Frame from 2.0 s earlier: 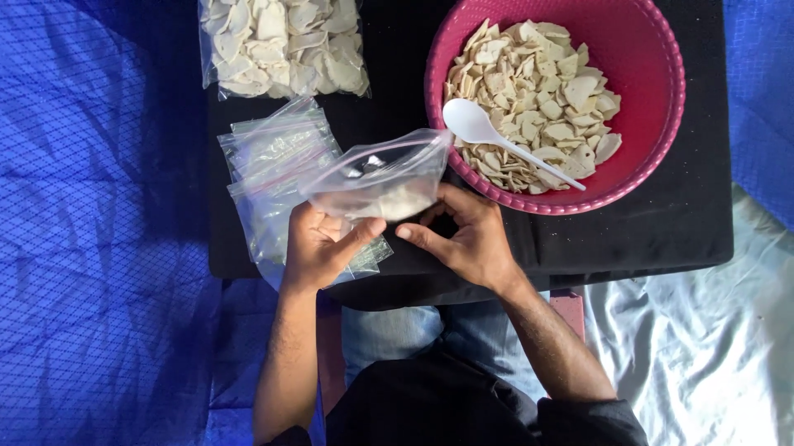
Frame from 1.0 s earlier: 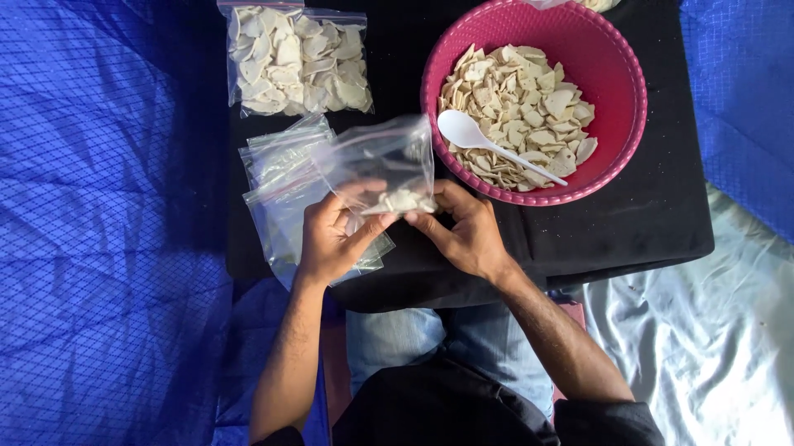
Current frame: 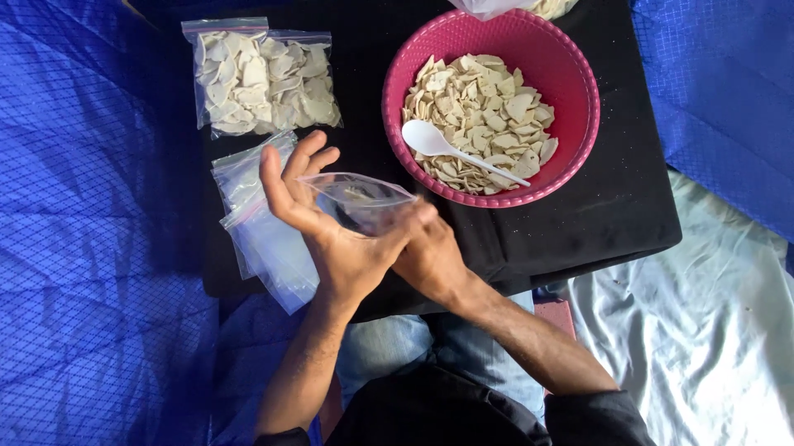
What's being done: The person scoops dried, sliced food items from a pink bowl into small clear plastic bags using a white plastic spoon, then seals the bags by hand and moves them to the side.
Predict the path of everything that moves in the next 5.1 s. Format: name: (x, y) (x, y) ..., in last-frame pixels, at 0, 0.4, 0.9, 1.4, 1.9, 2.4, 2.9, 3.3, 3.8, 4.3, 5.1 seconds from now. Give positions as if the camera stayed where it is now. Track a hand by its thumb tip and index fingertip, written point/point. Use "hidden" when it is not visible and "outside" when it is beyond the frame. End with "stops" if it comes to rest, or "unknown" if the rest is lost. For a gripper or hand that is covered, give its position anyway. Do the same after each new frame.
small clear zip bag with a few dried slices: (360, 202) (367, 183) (369, 163) (371, 152) (378, 147) (386, 133) (387, 136) (393, 136) (370, 134) (381, 136) (382, 136)
white plastic spoon: (455, 151) (455, 151) (486, 108) (530, 97) (522, 121) (496, 131) (496, 131) (459, 128) (500, 122) (474, 124) (474, 140)
left hand: (429, 207)/(271, 154) (396, 194)/(340, 143) (408, 176)/(397, 175) (386, 156)/(377, 154) (413, 178)/(364, 167) (411, 172)/(379, 148) (428, 174)/(388, 157) (440, 167)/(402, 157) (385, 152)/(353, 153) (407, 180)/(377, 166) (416, 179)/(385, 167)
right hand: (388, 240)/(392, 215) (457, 189)/(471, 188) (557, 117)/(519, 109) (580, 99)/(570, 105) (553, 117)/(551, 112) (530, 126)/(524, 118) (534, 122)/(525, 121) (497, 125)/(491, 125) (532, 115)/(530, 111) (502, 119)/(502, 119) (507, 133)/(500, 127)

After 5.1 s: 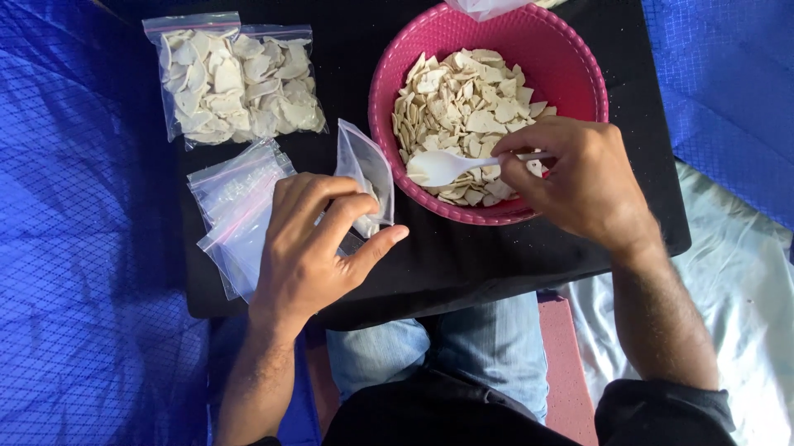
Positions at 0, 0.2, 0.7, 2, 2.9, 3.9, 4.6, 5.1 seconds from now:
small clear zip bag with a few dried slices: (366, 176) (367, 171) (362, 174) (350, 194) (361, 196) (347, 216) (351, 222) (358, 234)
white plastic spoon: (471, 164) (484, 149) (489, 121) (517, 158) (524, 116) (474, 134) (455, 150) (421, 184)
left hand: (407, 224)/(371, 211) (410, 221)/(373, 210) (409, 217)/(368, 211) (339, 209)/(327, 207) (338, 217)/(330, 213) (327, 228)/(324, 224) (331, 227)/(328, 224) (350, 240)/(344, 233)
right hand: (508, 158)/(500, 151) (524, 146)/(516, 137) (544, 125)/(537, 115) (536, 154)/(546, 157) (561, 102)/(549, 108) (501, 130)/(497, 129) (477, 147)/(474, 147) (454, 187)/(464, 170)

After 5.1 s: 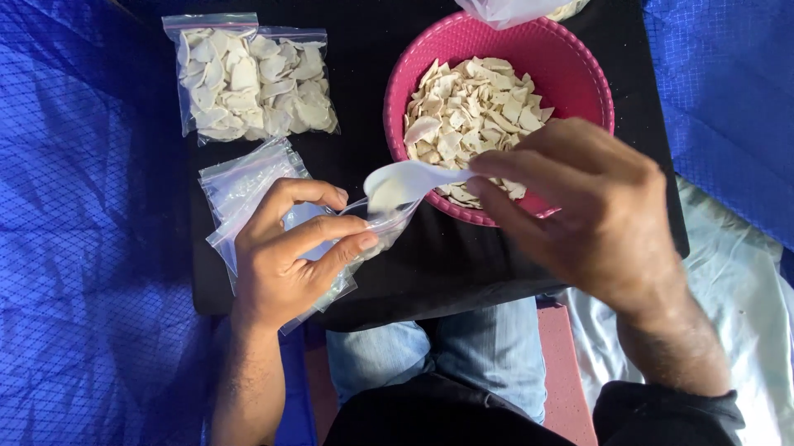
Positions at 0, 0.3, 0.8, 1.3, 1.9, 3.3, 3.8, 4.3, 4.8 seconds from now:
small clear zip bag with a few dried slices: (378, 225) (368, 221) (353, 214) (355, 214) (363, 222) (371, 187) (371, 184) (369, 199) (362, 184)
white plastic spoon: (440, 178) (478, 119) (468, 126) (464, 132) (425, 161) (494, 173) stops
left hand: (370, 231)/(365, 224) (347, 227)/(343, 224) (330, 215)/(330, 198) (343, 222)/(332, 190) (358, 234)/(360, 224) (361, 247)/(341, 211) (351, 239)/(338, 209) (361, 254)/(334, 207) (339, 246)/(330, 213)
right hand: (472, 182)/(483, 165) (511, 119)/(514, 113) (488, 122)/(492, 122) (476, 132)/(481, 128) (459, 164)/(466, 154) (361, 248)/(370, 244) (379, 237)/(379, 234) (374, 236)/(377, 211) (375, 239)/(375, 229)

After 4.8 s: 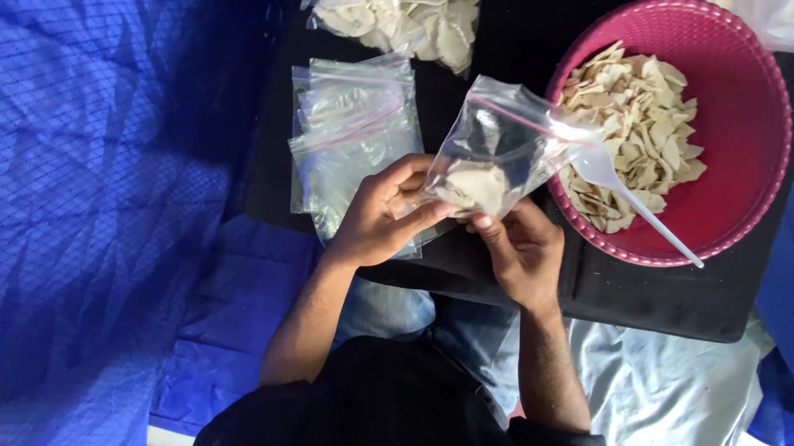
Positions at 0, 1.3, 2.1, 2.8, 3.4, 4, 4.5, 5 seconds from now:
small clear zip bag with a few dried slices: (499, 151) (465, 211) (493, 178) (508, 175) (494, 174) (479, 177) (458, 175) (447, 182)
left hand: (450, 210)/(455, 170) (458, 222)/(461, 179) (465, 224)/(473, 191) (466, 223)/(471, 187) (468, 229)/(468, 188) (470, 250)/(465, 198) (454, 243)/(454, 204) (451, 237)/(451, 211)
right hand: (477, 214)/(479, 202) (479, 227)/(502, 178) (496, 230)/(508, 199) (497, 235)/(502, 211) (494, 229)/(503, 208) (506, 230)/(503, 216) (502, 237)/(511, 196) (479, 250)/(485, 227)

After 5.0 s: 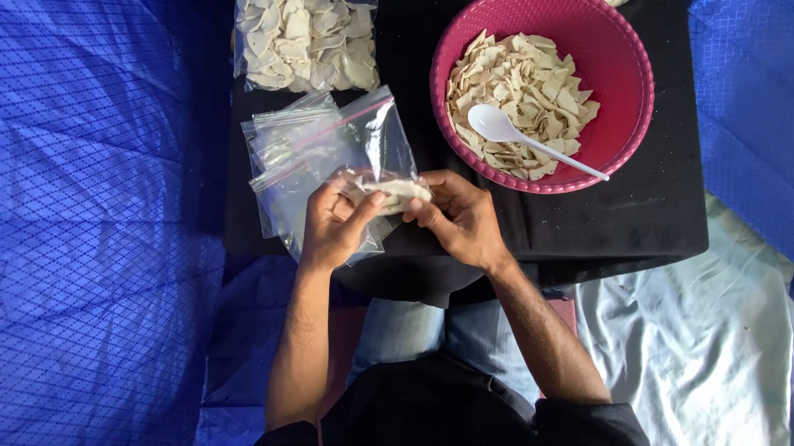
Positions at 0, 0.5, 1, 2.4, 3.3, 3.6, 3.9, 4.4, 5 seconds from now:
small clear zip bag with a few dried slices: (366, 159) (359, 178) (387, 185) (426, 125) (434, 128) (432, 131) (435, 133) (461, 138) (443, 110)
white plastic spoon: (527, 140) (527, 140) (527, 140) (514, 136) (581, 114) (590, 121) (563, 152) (569, 127) (579, 107)
left hand: (383, 200)/(378, 181) (387, 197)/(389, 178) (391, 190)/(392, 164) (448, 167)/(431, 102) (462, 171)/(443, 134) (461, 180)/(434, 159) (467, 184)/(445, 161) (472, 174)/(489, 163) (452, 159)/(450, 150)
right hand: (406, 204)/(409, 187) (405, 209)/(408, 185) (412, 197)/(412, 181) (549, 150)/(540, 136) (640, 116)/(612, 107) (629, 126)/(616, 114) (596, 155)/(585, 139) (618, 123)/(596, 112) (620, 113)/(609, 99)

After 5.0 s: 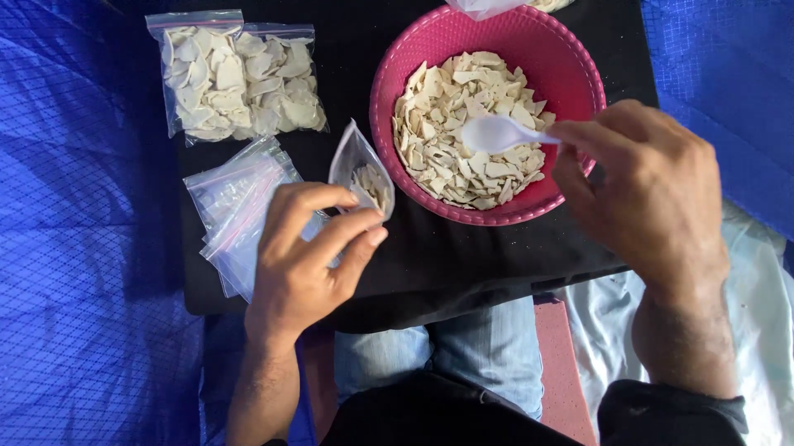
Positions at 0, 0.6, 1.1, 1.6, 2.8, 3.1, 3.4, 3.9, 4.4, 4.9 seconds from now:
small clear zip bag with a few dried slices: (362, 173) (353, 171) (353, 172) (368, 180) (354, 176) (361, 177) (366, 181) (344, 173) stops
white plastic spoon: (524, 135) (525, 149) (520, 174) (514, 166) (478, 155) (500, 136) (449, 153) (484, 130) (482, 142) (490, 154)
left hand: (380, 226)/(378, 216) (367, 222)/(368, 215) (366, 222)/(369, 215) (383, 220)/(388, 217) (371, 224)/(372, 218) (376, 223)/(375, 216) (384, 221)/(380, 216) (353, 217)/(355, 215) (363, 217)/(361, 217) (360, 219)/(361, 217)
right hand: (566, 142)/(552, 128) (560, 152)/(549, 141) (558, 171)/(542, 161) (562, 164)/(541, 156) (512, 158)/(504, 147) (541, 139)/(528, 126) (511, 154)/(499, 143) (519, 133)/(508, 126) (517, 140)/(507, 137) (528, 148)/(521, 151)

